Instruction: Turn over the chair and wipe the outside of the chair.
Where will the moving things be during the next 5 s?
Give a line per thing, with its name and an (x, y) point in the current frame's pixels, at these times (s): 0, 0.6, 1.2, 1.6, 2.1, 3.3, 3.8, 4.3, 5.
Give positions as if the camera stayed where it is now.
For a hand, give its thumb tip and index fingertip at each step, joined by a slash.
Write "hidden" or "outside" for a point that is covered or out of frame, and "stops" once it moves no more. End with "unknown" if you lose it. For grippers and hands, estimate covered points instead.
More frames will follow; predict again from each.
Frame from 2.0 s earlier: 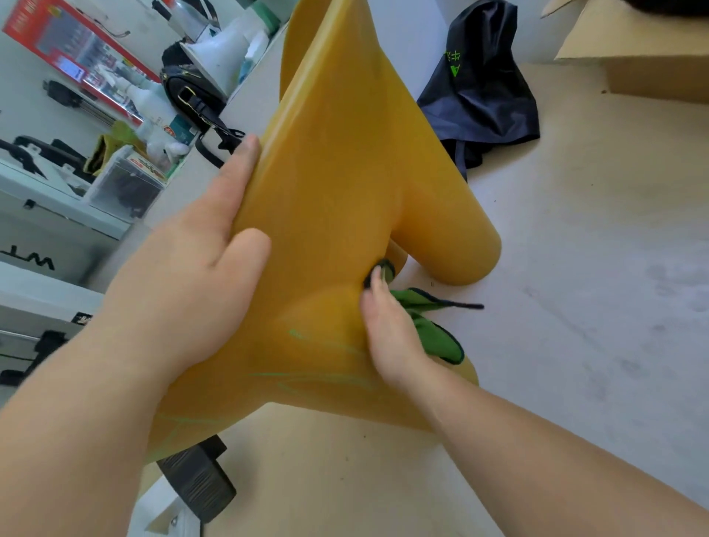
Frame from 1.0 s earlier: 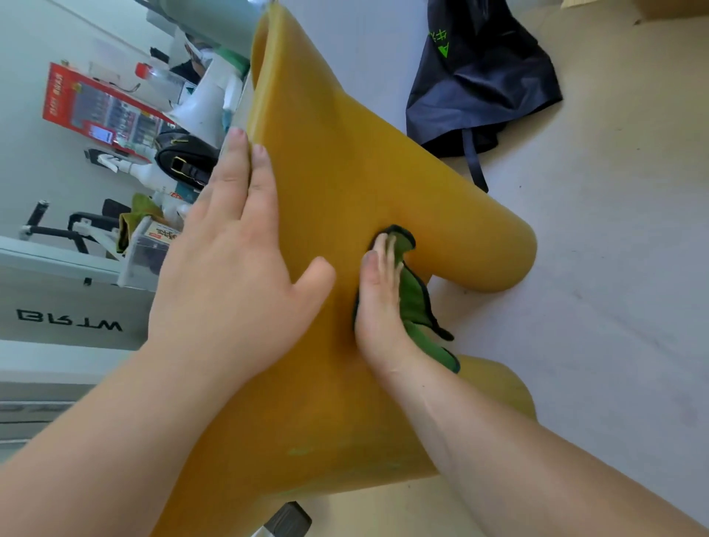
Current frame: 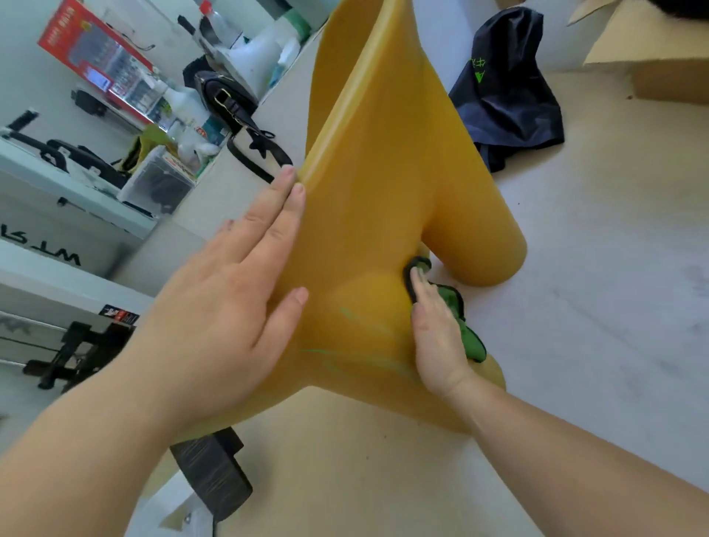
yellow plastic chair: (354, 244) (346, 268) (327, 261) (350, 281) (362, 298) (354, 405) (335, 402) (313, 391) (315, 396)
green rag with black trim: (452, 312) (462, 374) (432, 310) (460, 306) (482, 346) (511, 412) (484, 379) (428, 414) (441, 394)
left hand: (311, 287)/(305, 178) (262, 345)/(247, 240) (298, 262)/(315, 172) (318, 254)/(339, 165) (323, 384)/(323, 243) (288, 415)/(324, 270) (285, 419)/(320, 275) (274, 408)/(310, 272) (256, 404)/(300, 266)
right hand: (415, 296)/(418, 263) (389, 364)/(422, 313) (345, 312)/(383, 229) (383, 312)/(399, 217) (392, 348)/(412, 261) (479, 350)/(502, 328) (383, 354)/(410, 274) (328, 395)/(397, 309) (353, 376)/(390, 297)

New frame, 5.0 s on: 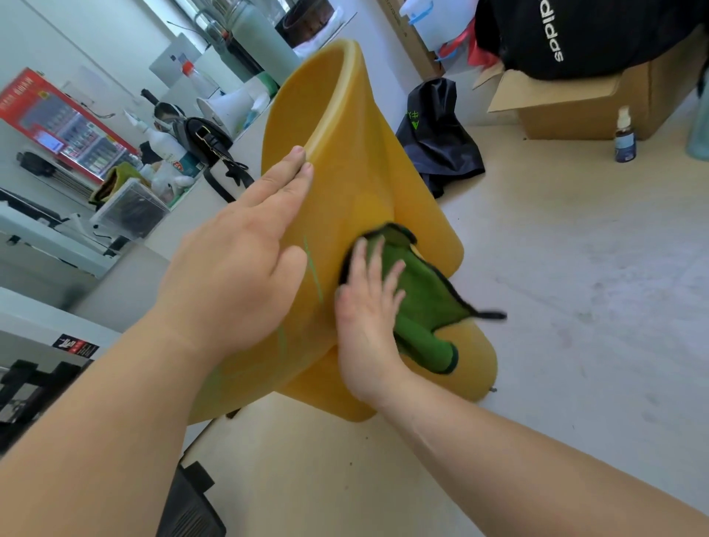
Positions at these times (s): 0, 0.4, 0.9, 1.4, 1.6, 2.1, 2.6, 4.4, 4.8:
yellow plastic chair: (327, 244) (318, 267) (275, 302) (352, 288) (383, 263) (403, 242) (403, 244) (386, 262) (377, 263)
green rag with black trim: (412, 297) (463, 351) (393, 315) (443, 206) (469, 168) (451, 123) (475, 282) (463, 260) (482, 197)
left hand: (287, 242)/(315, 150) (272, 249)/(294, 170) (163, 352)/(169, 291) (345, 183)/(364, 120) (378, 143)/(396, 81) (387, 133)/(412, 62) (379, 137)/(400, 73) (372, 141)/(394, 81) (366, 138)/(391, 78)
right hand: (344, 283)/(366, 235) (410, 321)/(435, 305) (336, 304)/(355, 249) (493, 125)/(422, 154) (545, 71)/(459, 89) (466, 48)/(413, 54) (435, 223)/(453, 179) (416, 221)/(410, 183) (423, 173)/(434, 101)

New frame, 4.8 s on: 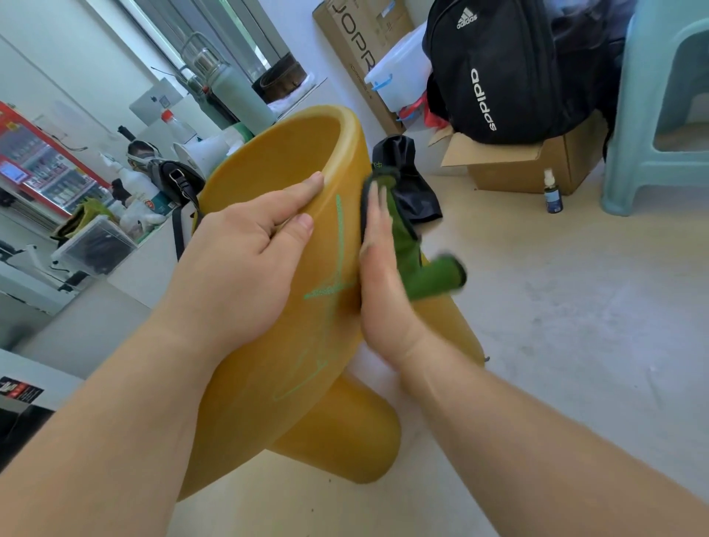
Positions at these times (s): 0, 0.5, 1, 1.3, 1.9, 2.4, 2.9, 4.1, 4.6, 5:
yellow plastic chair: (316, 304) (298, 323) (296, 324) (285, 320) (326, 287) (338, 282) (322, 272) (353, 286) (366, 280) (361, 276)
green rag with black trim: (408, 249) (400, 248) (327, 438) (389, 293) (373, 358) (430, 220) (401, 316) (450, 300) (299, 485) (398, 398)
left hand: (306, 205)/(325, 161) (272, 263)/(287, 197) (251, 320)/(261, 248) (249, 296)/(266, 235) (316, 236)/(332, 179) (323, 232)/(340, 176) (310, 241)/(334, 188) (344, 265)/(359, 214) (347, 261)/(355, 206) (354, 261)/(359, 207)
right hand: (357, 230)/(370, 172) (343, 210)/(369, 164) (230, 525)/(296, 389) (320, 266)/(365, 205) (299, 384)/(356, 297) (385, 165)/(402, 135) (321, 317)/(369, 236) (425, 239)/(418, 181) (352, 334)/(391, 325) (375, 325)/(382, 304)

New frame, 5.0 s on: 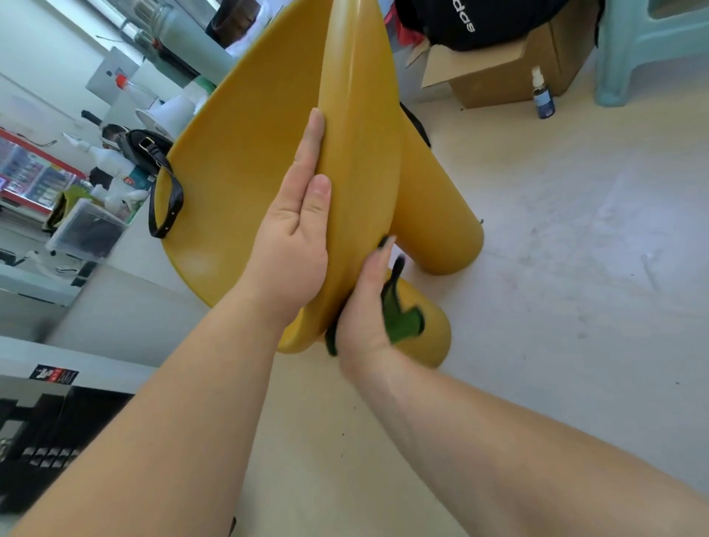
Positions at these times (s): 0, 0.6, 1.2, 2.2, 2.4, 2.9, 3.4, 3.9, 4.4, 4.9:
yellow plastic chair: (332, 188) (356, 177) (355, 175) (366, 129) (360, 146) (307, 177) (289, 230) (289, 215) (277, 227) (275, 242)
green rag with black trim: (393, 310) (434, 235) (420, 224) (420, 227) (433, 196) (407, 147) (386, 161) (357, 322) (361, 369) (387, 251)
left hand: (322, 172)/(317, 113) (347, 164)/(339, 101) (364, 87)/(344, 22) (371, 43)/outside (374, 40)/outside (278, 180)/(281, 128) (271, 109)/(273, 63) (259, 113)/(271, 66) (241, 163)/(261, 93) (239, 176)/(258, 107)
right hand: (358, 240)/(368, 228) (413, 145)/(410, 129) (378, 202)/(401, 158) (360, 225)/(382, 172) (373, 180)/(388, 129) (359, 67)/(371, 54) (299, 101)/(308, 57) (290, 301)/(340, 250) (306, 289)/(336, 275) (333, 203)/(347, 199)

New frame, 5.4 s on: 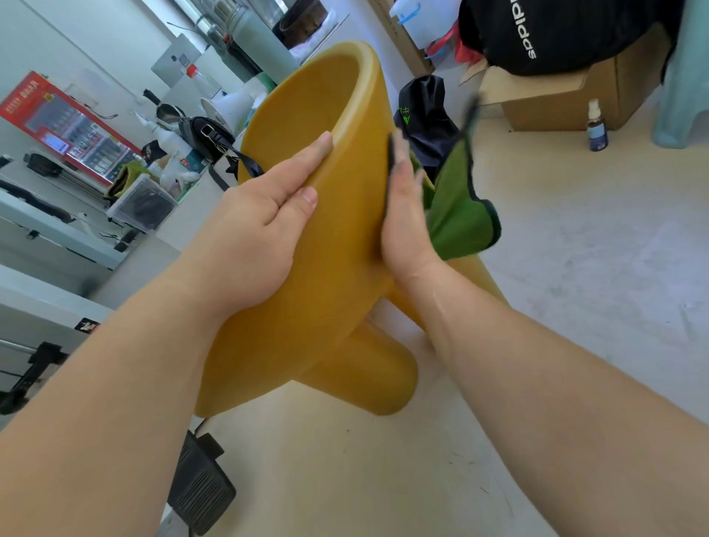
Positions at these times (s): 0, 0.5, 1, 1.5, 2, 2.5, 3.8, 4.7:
yellow plastic chair: (327, 244) (323, 236) (330, 225) (323, 211) (251, 167) (253, 163) (294, 232) (256, 234)
green rag with black trim: (452, 210) (415, 265) (443, 250) (441, 185) (423, 185) (437, 19) (325, 86) (270, 114)
left hand: (313, 181)/(336, 126) (314, 177)/(335, 119) (319, 172)/(348, 140) (349, 159)/(347, 78) (371, 98)/(371, 67) outside (271, 125)/(272, 120) (222, 165)/(219, 179)
right hand: (395, 155)/(401, 129) (338, 224)/(377, 177) (394, 183)/(410, 161) (399, 124)/(401, 112) (388, 77)/(393, 67) (448, 34)/(426, 27) (329, 99)/(310, 91) (260, 170)/(243, 139)

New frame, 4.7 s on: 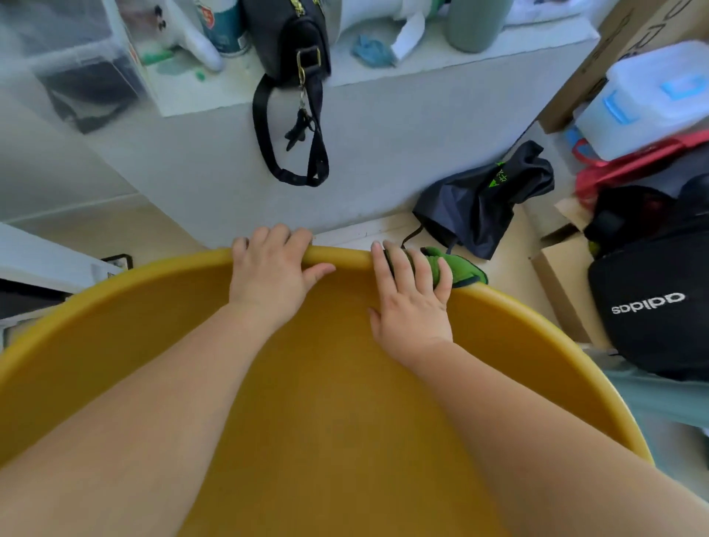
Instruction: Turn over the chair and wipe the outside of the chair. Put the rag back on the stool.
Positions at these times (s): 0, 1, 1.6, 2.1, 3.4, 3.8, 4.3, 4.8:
yellow plastic chair: (327, 410) (323, 355) (329, 311) (307, 288) stops
green rag with black trim: (449, 269) (388, 185) (343, 112) (381, 246) hidden hidden hidden outside
left hand: (331, 260)/(303, 246) (278, 203)/(256, 191) (279, 162)/(244, 118) (390, 262)/(357, 216) unknown
right hand: (374, 307)/(384, 242) (346, 232)/(330, 177) (350, 132)/(320, 101) (392, 223)/(371, 191) unknown

